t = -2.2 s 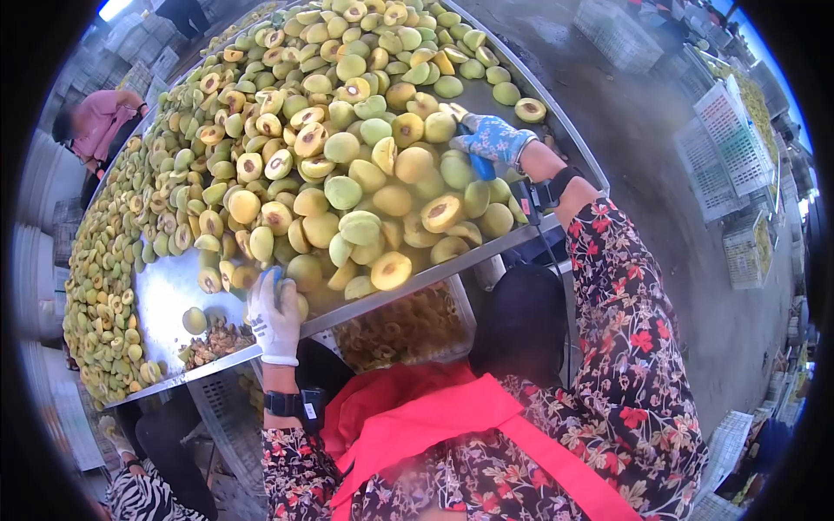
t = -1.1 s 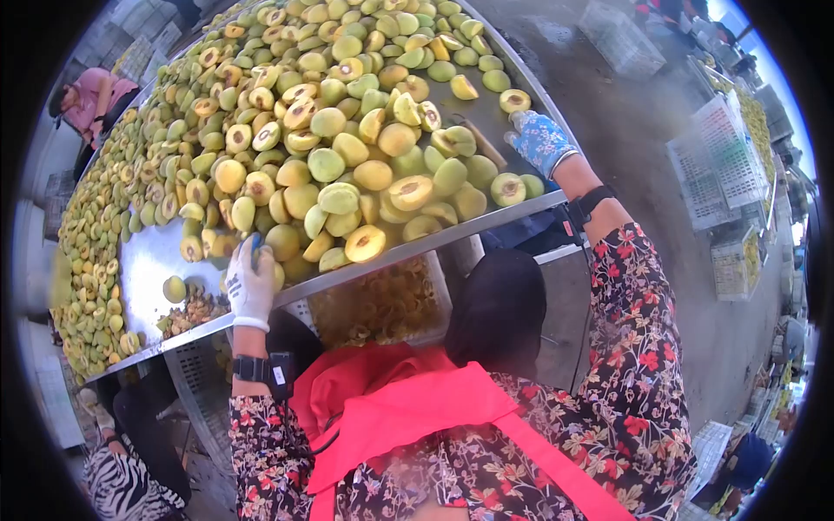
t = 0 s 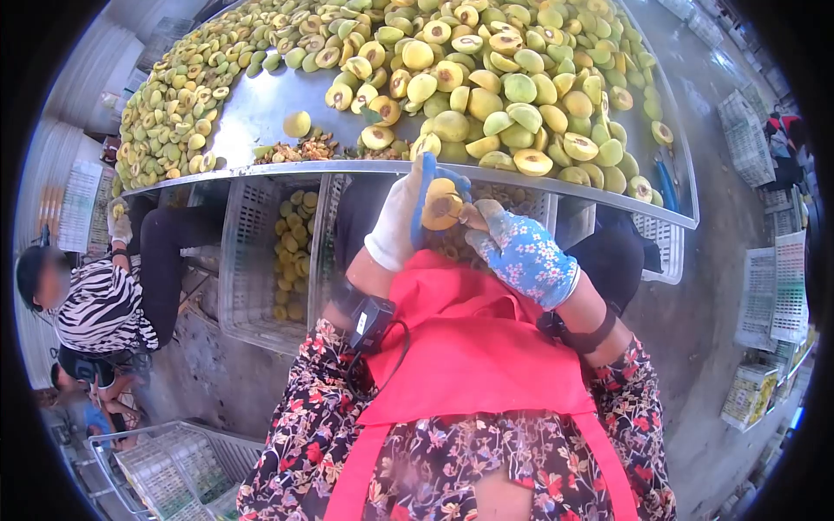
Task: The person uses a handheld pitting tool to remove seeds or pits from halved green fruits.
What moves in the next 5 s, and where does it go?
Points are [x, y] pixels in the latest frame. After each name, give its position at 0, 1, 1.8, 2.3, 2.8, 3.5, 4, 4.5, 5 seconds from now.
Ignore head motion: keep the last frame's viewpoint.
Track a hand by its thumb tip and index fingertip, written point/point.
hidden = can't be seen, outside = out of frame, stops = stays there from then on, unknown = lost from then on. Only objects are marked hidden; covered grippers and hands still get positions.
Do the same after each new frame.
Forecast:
wooden-handled pitting tool: [467, 212] [455, 234] [455, 244] [453, 241] [449, 245] [469, 220] [485, 202] [456, 196] [451, 212]
yellow-green fruit half: [440, 204] [446, 217] [446, 216] [440, 215] [440, 220] [308, 196] hidden hidden hidden
yellow-green fruit half: [425, 147] [425, 147] [425, 147] [425, 147] [425, 147] [425, 147] [427, 144] [437, 178] [438, 204]
left hand: [414, 154]/[457, 179] [434, 192]/[447, 202] [454, 208]/[462, 196] [435, 203]/[443, 190] [427, 205]/[442, 197] [308, 186]/[304, 177] [438, 152]/[421, 129] [413, 149]/[439, 147] [421, 174]/[447, 170]
right hand: [472, 237]/[474, 215] [453, 260]/[463, 248] [445, 260]/[450, 261] [451, 260]/[462, 248] [443, 253]/[442, 263] [466, 240]/[465, 235] [478, 221]/[485, 224] [448, 219]/[461, 197] [440, 235]/[454, 221]

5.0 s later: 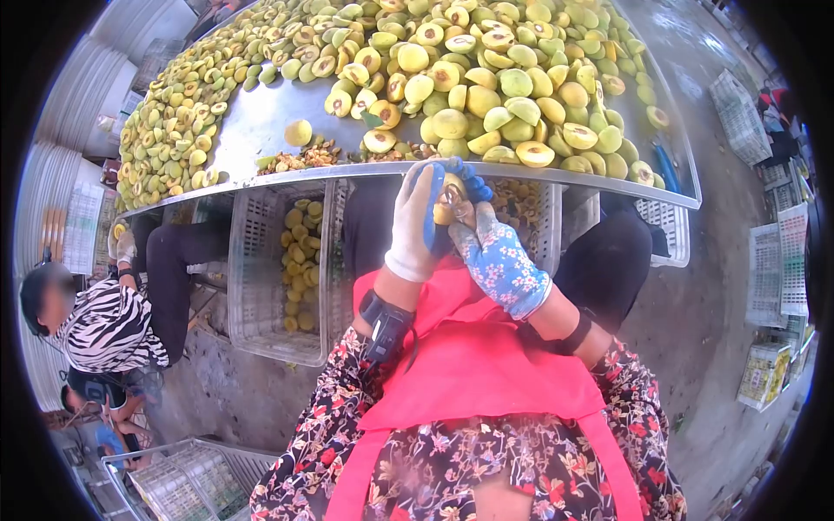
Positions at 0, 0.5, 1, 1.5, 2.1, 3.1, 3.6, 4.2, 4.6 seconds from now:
wooden-handled pitting tool: [460, 207] [460, 212] [459, 217] [459, 218] [473, 215] [489, 207] [466, 214] [478, 205] [474, 211]
yellow-green fruit half: [447, 198] [450, 202] [455, 201] [455, 200] [411, 194] hidden hidden hidden hidden
yellow-green fruit half: [379, 139] [379, 139] [379, 139] [379, 139] [379, 139] [400, 173] [457, 196] [453, 204] [451, 203]
left hand: [427, 169]/[453, 164] [423, 172]/[454, 168] [428, 176]/[454, 175] [430, 172]/[456, 180] [386, 167]/[395, 164] [403, 162]/[401, 153] [440, 172]/[458, 166] [442, 186]/[447, 168] [456, 188]/[465, 176]
right hand: [451, 230]/[463, 216] [453, 231]/[466, 215] [453, 230]/[453, 225] [451, 227]/[458, 244] [473, 236]/[482, 219] [490, 235]/[490, 223] [455, 230]/[465, 218] [482, 211]/[472, 233] [475, 221]/[470, 241]

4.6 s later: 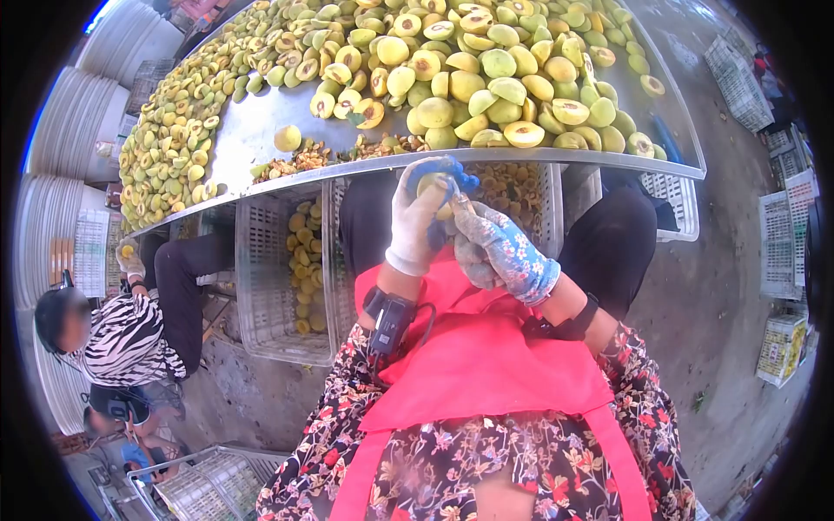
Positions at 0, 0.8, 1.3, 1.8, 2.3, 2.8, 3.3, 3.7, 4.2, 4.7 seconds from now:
wooden-handled pitting tool: [457, 199] [453, 216] [451, 221] [459, 216] [448, 219] [486, 196] [491, 172] [468, 186] [457, 197] [457, 211]
yellow-green fruit half: [437, 193] [439, 203] [439, 210] [443, 194] [446, 200] hidden hidden hidden hidden hidden
yellow-green fruit half: [435, 113] [435, 113] [435, 113] [435, 113] [435, 113] [435, 113] [434, 123] [441, 169] [445, 176] [450, 180]
left hand: [437, 177]/[447, 164] [400, 172]/[444, 164] [414, 170]/[453, 184] [421, 182]/[440, 168] [408, 162]/[454, 172] [340, 165]/[307, 149] [410, 107]/[438, 108] [412, 139]/[446, 134] [422, 168]/[434, 151] [422, 164]/[447, 151]
right hand: [459, 210]/[457, 230] [448, 234]/[454, 208] [452, 241]/[444, 215] [448, 233]/[447, 237] [450, 231]/[455, 248] [479, 213]/[482, 211] [489, 194]/[491, 183] [462, 209]/[479, 195] [450, 214]/[457, 218] [463, 202]/[462, 236]

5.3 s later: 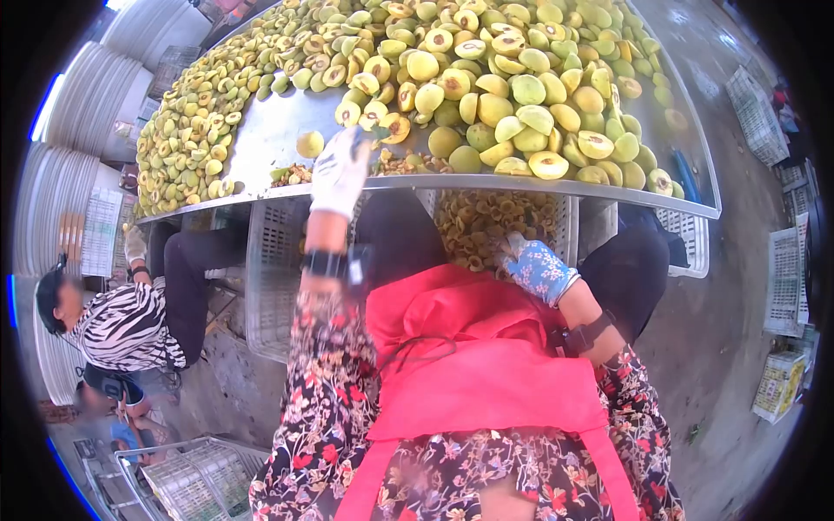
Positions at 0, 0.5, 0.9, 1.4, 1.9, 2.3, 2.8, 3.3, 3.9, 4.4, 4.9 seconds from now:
wooden-handled pitting tool: [499, 250] [511, 213] [522, 187] [505, 215] [493, 239] [489, 244] [487, 260] [498, 254] [515, 223] [503, 214] [503, 212]
yellow fruit half: [394, 128] [407, 148] [486, 224] [486, 250] [471, 234] [477, 238] [486, 230] hidden hidden hidden hidden
yellow-green fruit half: [444, 142] [444, 142] [444, 142] [444, 142] [444, 142] [444, 142] [444, 142] [444, 142] [434, 143] [472, 223] [478, 220]
left hand: [365, 143]/[355, 130] [421, 158]/[411, 134] [498, 236]/[499, 196] [467, 214]/[498, 225] [453, 204]/[487, 212] [467, 211]/[491, 210] [476, 213]/[492, 201] [386, 170]/[369, 145] [413, 124]/[440, 124] [449, 170]/[493, 194] [459, 188]/[488, 198]
right hand: [500, 262]/[500, 248] [506, 234]/[506, 226] [503, 211]/[507, 192] [489, 237]/[500, 208] [492, 256]/[508, 250] [486, 263]/[500, 254] [495, 249]/[488, 281] [496, 263]/[502, 245] [513, 246]/[513, 232] [491, 238]/[502, 210] [493, 232]/[503, 214]

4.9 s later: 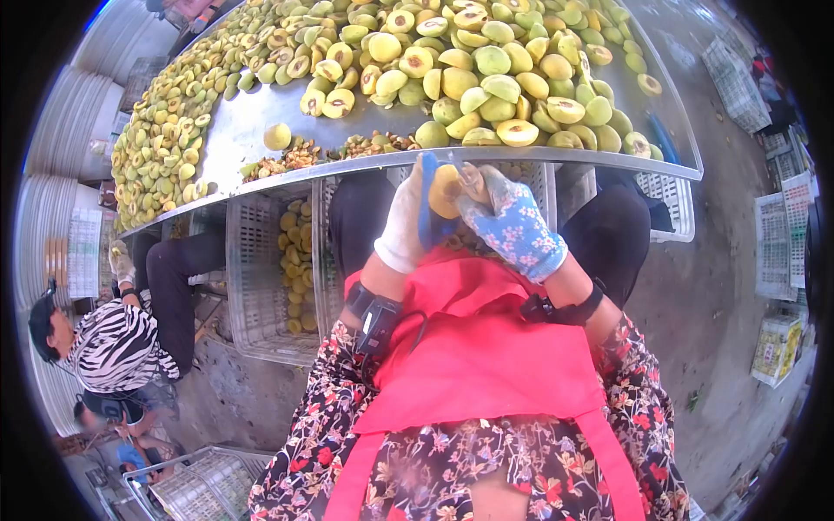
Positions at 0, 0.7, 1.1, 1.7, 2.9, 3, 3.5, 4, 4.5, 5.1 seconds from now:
wooden-handled pitting tool: [472, 180] [463, 206] [465, 206] [455, 221] [488, 193] [494, 214] [469, 188] [463, 206] [455, 215] [454, 219]
green fruit half: [431, 135] [431, 135] [431, 135] [431, 135] [424, 125] [417, 123] [429, 177] [434, 200] [446, 196] [450, 195]
left hand: [424, 159]/[456, 168] [424, 160]/[460, 179] [444, 180]/[453, 163] [433, 183]/[459, 174] [435, 124]/[425, 114] [419, 113]/[418, 109] [396, 152]/[442, 162] [411, 168]/[445, 172] [423, 165]/[444, 175] [432, 162]/[451, 169]
right hand: [463, 201]/[472, 183] [456, 227]/[471, 217] [456, 221]/[462, 218] [457, 218]/[464, 252] [494, 208]/[491, 217] [491, 227]/[497, 218] [468, 211]/[476, 187] [456, 228]/[471, 209] [448, 237]/[461, 225] [443, 233]/[447, 242]

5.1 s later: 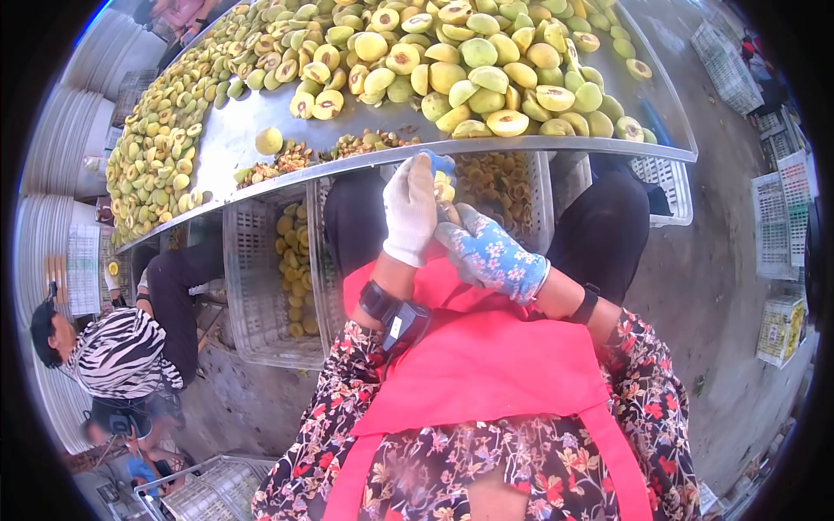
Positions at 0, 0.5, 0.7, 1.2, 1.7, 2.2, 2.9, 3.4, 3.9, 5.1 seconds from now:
wooden-handled pitting tool: [447, 212] [439, 206] [434, 202] [444, 175] [429, 133] [425, 154] [435, 161] [431, 170] [448, 197] [443, 170]
green fruit half: [442, 188] [438, 184] [426, 178] hidden hidden hidden hidden hidden hidden hidden
yellow-green fruit half: [327, 104] [327, 104] [327, 104] [327, 104] [358, 112] [410, 142] [429, 139] [412, 143] hidden hidden
yellow-green fruit half: hidden hidden hidden hidden hidden [332, 92] [332, 92] [332, 92] [332, 92] [430, 157]
left hand: [422, 156]/[442, 162] [398, 147]/[441, 159] [386, 150]/[426, 157] [305, 134]/[288, 126] [367, 101]/[360, 92] [392, 120]/[406, 112] [410, 128]/[427, 115] [371, 126]/[409, 118] [315, 116]/[294, 113] [405, 113]/[444, 141]
right hand: [437, 227]/[442, 235] [437, 212]/[441, 233] [432, 217]/[431, 226] [454, 198]/[457, 183] [432, 154]/[436, 147] [419, 175]/[432, 161] [441, 156]/[443, 191] [437, 167]/[439, 199] [450, 211]/[453, 201] [445, 188]/[448, 173]

